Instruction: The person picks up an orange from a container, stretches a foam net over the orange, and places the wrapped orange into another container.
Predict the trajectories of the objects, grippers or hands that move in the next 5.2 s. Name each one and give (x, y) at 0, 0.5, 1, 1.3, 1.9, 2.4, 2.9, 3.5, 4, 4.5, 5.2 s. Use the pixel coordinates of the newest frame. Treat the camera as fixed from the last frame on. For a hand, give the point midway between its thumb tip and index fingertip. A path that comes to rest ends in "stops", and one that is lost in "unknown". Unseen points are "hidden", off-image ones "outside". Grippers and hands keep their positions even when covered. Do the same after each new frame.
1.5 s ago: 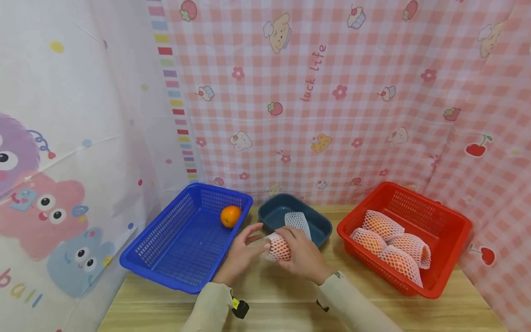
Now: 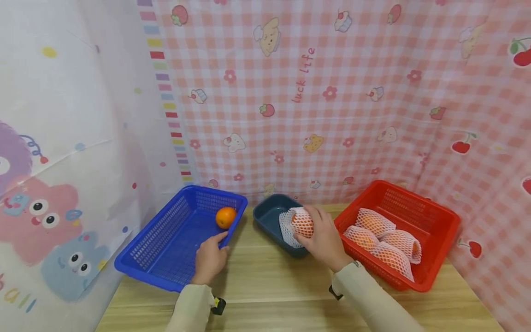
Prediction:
orange in white foam net: (303, 222) (340, 212) (375, 219) (380, 222) (384, 227) stops
left hand: (228, 235) (228, 235) (228, 235) (228, 235) (228, 235) (228, 235) (229, 232) (223, 210) (227, 216) (225, 215) (227, 219)
right hand: (296, 218) (333, 208) (368, 214) (373, 219) (358, 208) (332, 229) stops

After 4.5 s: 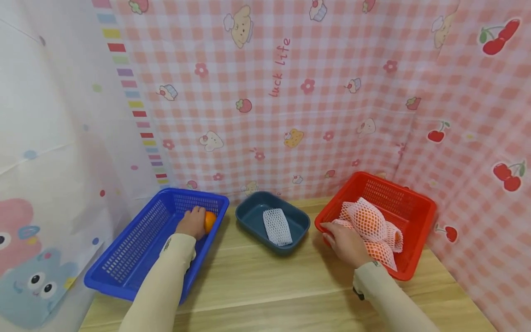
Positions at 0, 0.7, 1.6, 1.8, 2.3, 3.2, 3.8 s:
orange: (207, 221) (204, 227) (213, 210) (224, 215) (249, 242) (249, 251) (249, 254)
left hand: (207, 217) (209, 221) (218, 207) (228, 211) (249, 236) (249, 246) (245, 238)

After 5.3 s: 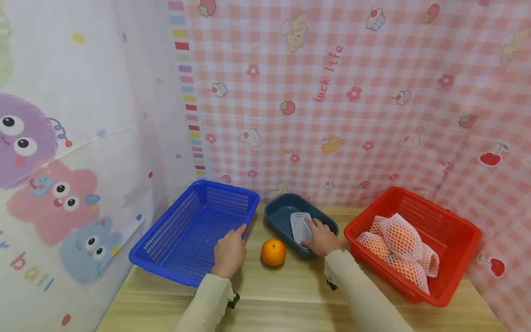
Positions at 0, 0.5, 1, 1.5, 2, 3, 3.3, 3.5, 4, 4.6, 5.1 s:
white foam net sleeve: (302, 228) (303, 230) (306, 233) (306, 222) (294, 222) (286, 238) (284, 240) (282, 242) (289, 245) (294, 256) (297, 258)
left hand: (243, 230) (244, 230) (243, 230) (245, 230) (272, 222) (280, 230) (280, 231) (280, 233) (282, 235) (271, 234) (276, 244)
right hand: (300, 227) (300, 232) (304, 236) (310, 219) (302, 218) (293, 226) (282, 232) (285, 235) (285, 239) (291, 249) (294, 252)

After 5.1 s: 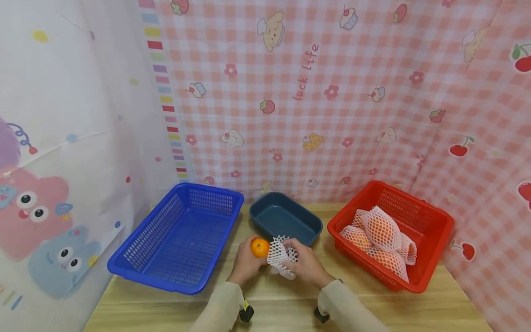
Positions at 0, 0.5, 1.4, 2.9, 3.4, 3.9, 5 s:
orange: (260, 248) (252, 234) (270, 248) (264, 244) (262, 242) (257, 238) (262, 233)
white foam net sleeve: (282, 255) (279, 258) (279, 264) (273, 249) (267, 239) (264, 232) (261, 234)
left hand: (262, 243) (253, 228) (267, 239) (256, 236) (256, 235) (254, 232) (251, 231)
right hand: (280, 250) (277, 253) (275, 250) (277, 237) (276, 239) (267, 248) (263, 249)

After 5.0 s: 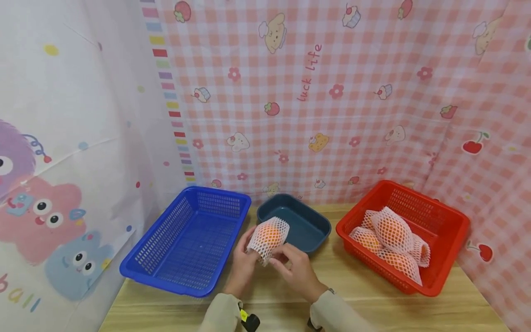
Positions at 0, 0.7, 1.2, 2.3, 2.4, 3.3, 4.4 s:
orange: (268, 237) (271, 255) (276, 253) (294, 253) (300, 252) (378, 237) (374, 235)
white foam net sleeve: (269, 237) (269, 256) (274, 253) (293, 253) (300, 252) (376, 236) (373, 235)
left hand: (258, 233) (263, 244) (259, 234) (233, 237) stops
right hand: (271, 251) (269, 251) (273, 250) (291, 250) (298, 248) (369, 231) (371, 231)

